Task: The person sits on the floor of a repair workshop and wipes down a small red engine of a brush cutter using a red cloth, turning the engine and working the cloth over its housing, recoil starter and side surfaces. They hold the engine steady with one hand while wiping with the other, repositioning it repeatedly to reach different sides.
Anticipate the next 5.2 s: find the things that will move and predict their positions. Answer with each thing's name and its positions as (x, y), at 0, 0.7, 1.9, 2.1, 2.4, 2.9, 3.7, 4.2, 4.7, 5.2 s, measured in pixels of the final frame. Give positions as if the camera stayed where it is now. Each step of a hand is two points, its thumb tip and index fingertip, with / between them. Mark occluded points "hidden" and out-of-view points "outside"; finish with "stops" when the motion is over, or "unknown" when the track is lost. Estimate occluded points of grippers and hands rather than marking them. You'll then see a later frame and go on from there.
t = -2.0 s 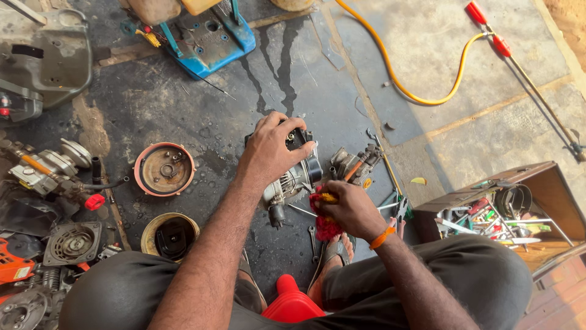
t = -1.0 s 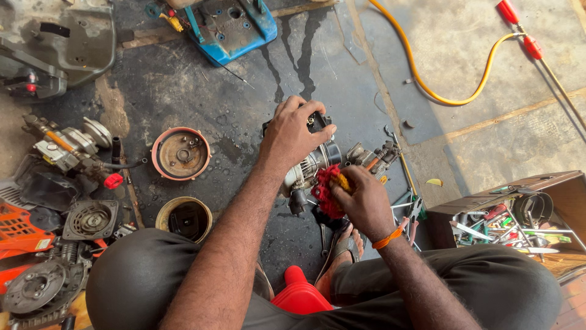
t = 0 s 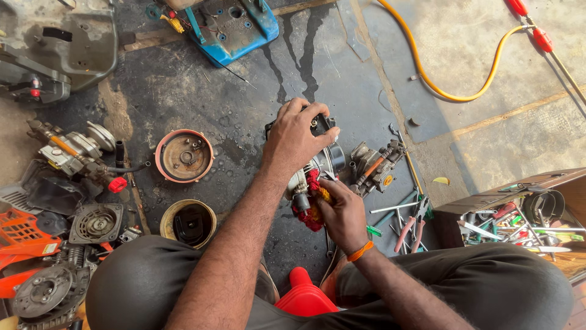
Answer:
red and yellow cloth: (313, 200) (338, 196) (313, 169) (308, 164) (310, 161) (314, 157) (322, 171) (310, 194) (310, 168) (343, 202)
left hand: (335, 134)/(323, 118) (335, 132)/(325, 111) (332, 130)/(321, 111) (328, 125)/(318, 106) (333, 128)/(320, 108) (332, 124)/(317, 106) (327, 145)/(319, 119) stops
right hand: (318, 200)/(318, 181) (348, 180)/(340, 171) (304, 173)/(300, 157) (308, 169)/(305, 151) (311, 173)/(304, 149) (310, 160)/(299, 155) (325, 178)/(325, 160) (311, 191)/(314, 177) (298, 164)/(310, 169) (332, 183)/(343, 186)

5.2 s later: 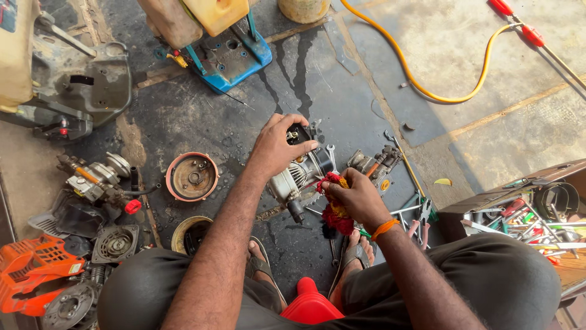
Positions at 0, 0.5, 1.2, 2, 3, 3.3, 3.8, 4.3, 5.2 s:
red and yellow cloth: (336, 202) (296, 207) (306, 225) (300, 221) (304, 221) (306, 220) (298, 229) (306, 214) (308, 211)
left hand: (316, 146)/(306, 125) (316, 148)/(305, 127) (317, 149)/(308, 128) (316, 148)/(307, 127) (314, 142)/(305, 123) (314, 142)/(305, 123) (317, 143)/(308, 124) (313, 136)/(302, 117) (311, 130)/(298, 113)
right hand: (322, 183)/(336, 187) (305, 209)/(305, 195) (304, 210)/(305, 201) (305, 198)/(309, 194) (305, 194)/(300, 197) (303, 193)/(301, 195) (306, 192)/(306, 197) (304, 189)/(304, 192) (304, 187)/(306, 189)

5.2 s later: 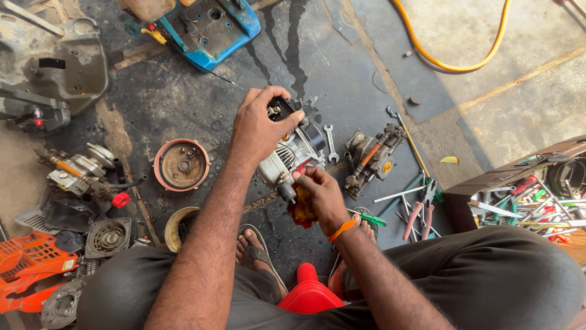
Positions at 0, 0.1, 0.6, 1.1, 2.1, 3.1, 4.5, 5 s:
red and yellow cloth: (303, 204) (303, 204) (304, 195) (283, 208) (283, 195) (306, 184) (289, 167) (291, 167)
right hand: (298, 178)/(300, 179) (295, 175)/(296, 176) (314, 164)/(313, 170) (286, 210)/(288, 200) (286, 183)/(287, 182) (311, 165)/(311, 161) (293, 172)/(297, 161) (298, 173)/(302, 163)

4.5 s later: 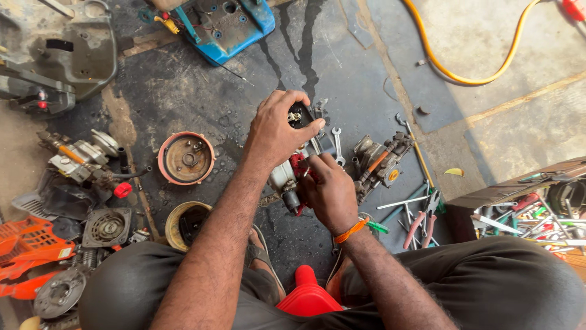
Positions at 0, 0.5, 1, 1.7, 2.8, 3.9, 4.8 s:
red and yellow cloth: (299, 171) (302, 172) (316, 183) (316, 183) (299, 179) (297, 185) (315, 197)
left hand: (318, 126)/(304, 106) (320, 125)/(307, 103) (322, 125)/(308, 103) (324, 127)/(310, 105) (324, 131)/(311, 110) (322, 134)/(310, 110) (334, 124)/(314, 108)
right hand: (303, 177)/(308, 167) (309, 178)/(313, 169) (315, 176)/(321, 168) (322, 169)/(327, 164) (300, 175)/(300, 166) (295, 175)/(291, 160) (321, 184)/(318, 174)

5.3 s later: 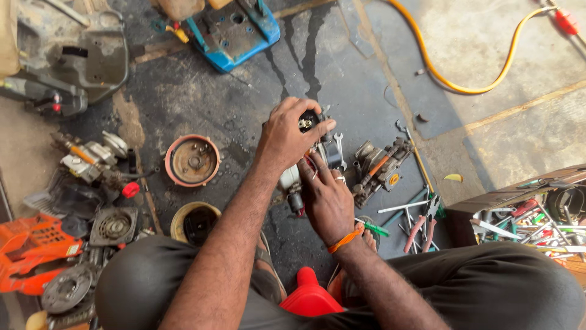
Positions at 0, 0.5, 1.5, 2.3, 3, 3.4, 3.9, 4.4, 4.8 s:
red and yellow cloth: (309, 171) (298, 179) (305, 194) (314, 195) (333, 152) (322, 156) (330, 150) (314, 170) (338, 170)
left hand: (333, 125)/(316, 115) (321, 115)/(316, 110) (327, 119)/(320, 116) (328, 120)/(321, 112) (326, 112)/(319, 108) (324, 110)/(316, 107) (321, 108)/(317, 108) (314, 106)/(314, 106) (309, 106)/(313, 103)
right hand: (310, 192)/(301, 161) (309, 189)/(304, 173) (296, 183)/(312, 180) (314, 179)/(319, 179) (317, 181)/(322, 150) (311, 181)/(309, 151) (324, 162)/(332, 151) (308, 156)/(327, 155) (353, 135)/(350, 142)

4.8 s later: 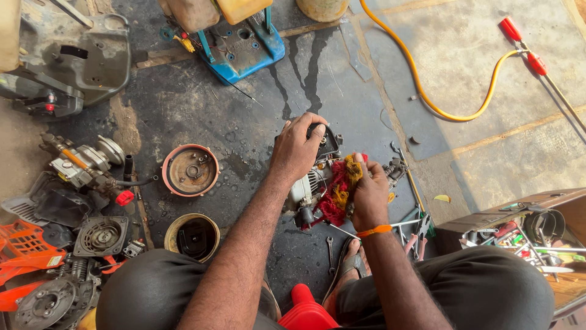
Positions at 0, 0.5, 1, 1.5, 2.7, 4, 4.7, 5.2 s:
red and yellow cloth: (342, 189) (326, 194) (316, 186) (331, 190) (365, 188) (374, 170) (375, 213) (303, 299)
left hand: (319, 126)/(322, 124) (305, 112)/(323, 119) (305, 109)/(327, 129) (315, 111)/(320, 113) (331, 123)/(316, 122) (337, 156)/(311, 115) (348, 170)/(320, 123) (343, 164)/(312, 110)
right hand: (358, 156)/(354, 162) (340, 180)/(336, 174) (322, 167)/(320, 156) (338, 172)/(327, 153) (384, 159)/(371, 159) (408, 137)/(387, 137) (391, 165)/(369, 181) (291, 290)/(282, 280)

